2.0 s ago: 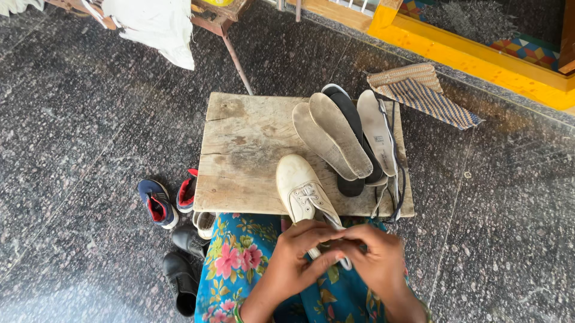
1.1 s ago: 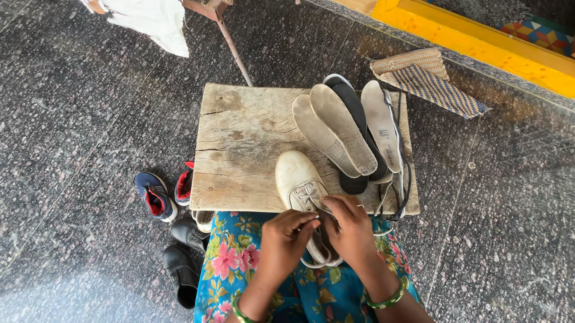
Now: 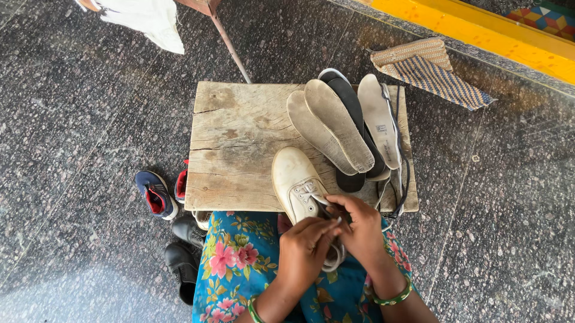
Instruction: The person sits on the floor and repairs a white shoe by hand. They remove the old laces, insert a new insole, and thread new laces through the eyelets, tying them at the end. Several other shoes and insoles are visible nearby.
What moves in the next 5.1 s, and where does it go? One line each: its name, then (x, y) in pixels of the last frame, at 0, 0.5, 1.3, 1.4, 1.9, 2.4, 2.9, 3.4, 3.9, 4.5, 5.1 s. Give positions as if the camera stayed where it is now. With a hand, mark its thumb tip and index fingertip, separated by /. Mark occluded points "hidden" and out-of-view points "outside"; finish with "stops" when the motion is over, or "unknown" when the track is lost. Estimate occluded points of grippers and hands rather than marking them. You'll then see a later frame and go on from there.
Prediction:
white shoe: (307, 205) (308, 207) (309, 207) (309, 208) (313, 207) (311, 206) (320, 203) stops
white shoelace: (319, 205) (314, 201) (312, 198) (312, 198) (317, 197) (350, 204) (339, 200) (328, 200) (334, 203) (353, 215) (345, 223)
left hand: (336, 230)/(334, 221) (319, 217)/(317, 214) (320, 210)/(316, 207) (319, 211)/(316, 207) (319, 209)/(317, 205) (315, 219)/(312, 208) (324, 216)/(312, 208) (320, 213)/(308, 206) stops
right hand: (331, 211)/(330, 196) (330, 211)/(328, 200) (327, 211)/(328, 198) (330, 205)/(326, 193) (327, 201)/(327, 196) (518, 212)/(503, 213) (366, 199)/(370, 187) (344, 203)/(338, 197) (346, 229)/(356, 220) (450, 254)/(449, 242) (411, 286)/(426, 252)

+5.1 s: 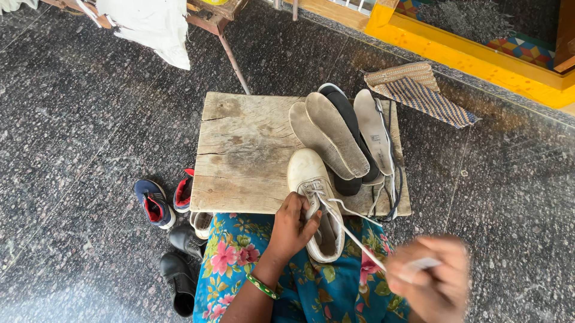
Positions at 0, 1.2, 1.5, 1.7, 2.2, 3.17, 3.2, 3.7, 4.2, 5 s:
white shoelace: (341, 220) (316, 194) (315, 195) (315, 195) (313, 196) (312, 234) (313, 234) (312, 195) (315, 195) (317, 199)
left hand: (318, 214)/(304, 211) (318, 218)/(306, 207) (317, 217)/(306, 206) (317, 216)/(305, 206) (309, 205)/(305, 202) (313, 321)/(322, 318) (310, 312)/(319, 309) (296, 222)/(308, 206) (305, 210)/(303, 207) (295, 203)/(298, 200)
right hand: (403, 275)/(415, 244) (326, 216)/(320, 205) (323, 215)/(320, 203) (324, 214)/(319, 203) (318, 211)/(315, 203) (308, 225)/(306, 207) (309, 223)/(308, 205) (327, 219)/(321, 199) (332, 207)/(330, 194) (339, 207)/(339, 208)

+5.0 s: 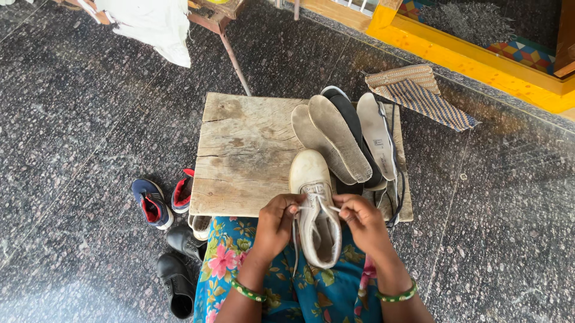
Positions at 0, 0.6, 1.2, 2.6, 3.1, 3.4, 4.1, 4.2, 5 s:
white shoelace: (318, 201) (323, 211) (328, 220) (331, 203) (327, 212) (329, 212) (334, 210) (332, 210) (327, 212)
left hand: (296, 205)/(300, 202) (313, 214)/(324, 219) (328, 218)/(332, 211) (330, 222)/(335, 215) (320, 217)/(321, 208) (323, 215)/(323, 209) (329, 214)/(330, 206) (329, 215)/(330, 207) (306, 212)/(313, 205)
right hand: (340, 209)/(341, 210) (342, 211)/(346, 211) (343, 240)/(340, 227) (338, 211)/(340, 202) (337, 223)/(343, 213) (338, 219)/(343, 212) (349, 215)/(355, 199) (338, 223)/(344, 206) (360, 212)/(355, 211)

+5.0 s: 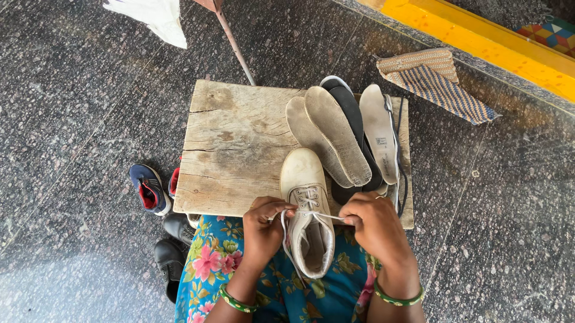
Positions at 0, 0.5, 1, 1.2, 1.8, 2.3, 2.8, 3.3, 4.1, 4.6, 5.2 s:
left hand: (288, 211)/(295, 205) (299, 216)/(299, 206) (297, 213)/(294, 219) (283, 203)/(293, 212) (306, 212)/(310, 207) (307, 206)/(310, 200) (311, 212)/(314, 208) (311, 206)/(304, 202) (304, 220)/(312, 199) (302, 217)/(308, 206) (306, 222)/(304, 213)
right hand: (347, 215)/(342, 213) (324, 222)/(326, 209) (330, 214)/(335, 213) (330, 216)/(334, 215) (323, 210)/(321, 210) (317, 213)/(317, 209) (312, 211)/(317, 202) (314, 213)/(313, 204) (321, 211)/(322, 203) (323, 213)/(314, 204) (321, 207)/(320, 207)

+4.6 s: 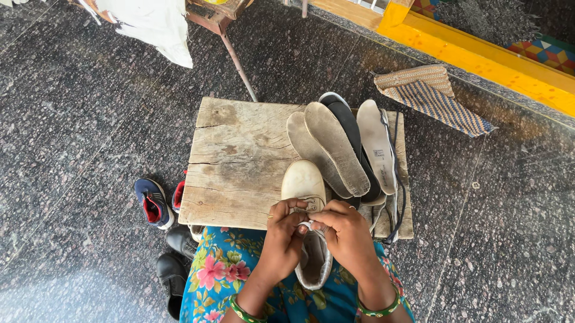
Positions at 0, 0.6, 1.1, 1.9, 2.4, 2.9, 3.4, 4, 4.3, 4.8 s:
left hand: (303, 228)/(308, 217) (307, 233)/(304, 224) (306, 234)/(305, 228) (305, 225)/(306, 228) (305, 227)/(307, 226) (304, 227)/(305, 227) (301, 225)/(301, 231) (286, 218)/(292, 228) (270, 209)/(283, 211) (266, 221)/(274, 221)
right hand: (323, 224)/(314, 215) (321, 219)/(320, 219) (318, 224)/(319, 223) (324, 213)/(325, 216) (323, 218)/(323, 215) (325, 218)/(323, 213) (330, 214)/(328, 207) (332, 209)/(331, 210) (335, 210)/(335, 210) (330, 217)/(328, 203)

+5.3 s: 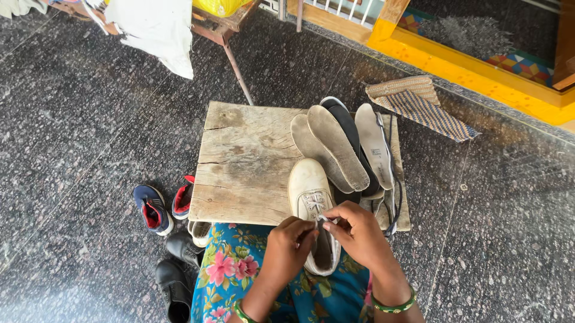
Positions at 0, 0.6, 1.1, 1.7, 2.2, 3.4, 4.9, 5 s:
white shoe: (314, 216) (313, 214) (313, 215) (312, 212) (298, 196) (298, 199) (200, 202) (202, 201)
left hand: (313, 232)/(312, 224) (320, 239)/(321, 233) (302, 232)/(287, 216) (308, 239)/(291, 210) (293, 239)/(282, 206) (299, 193)/(302, 174) (200, 206)/(211, 187) (204, 205)/(214, 187)
right hand: (325, 226)/(326, 214) (326, 223)/(329, 214) (327, 222)/(334, 200) (326, 225)/(331, 195) (323, 207)/(320, 195) (329, 199)/(318, 198) (335, 199)/(321, 199) (334, 199)/(320, 199)

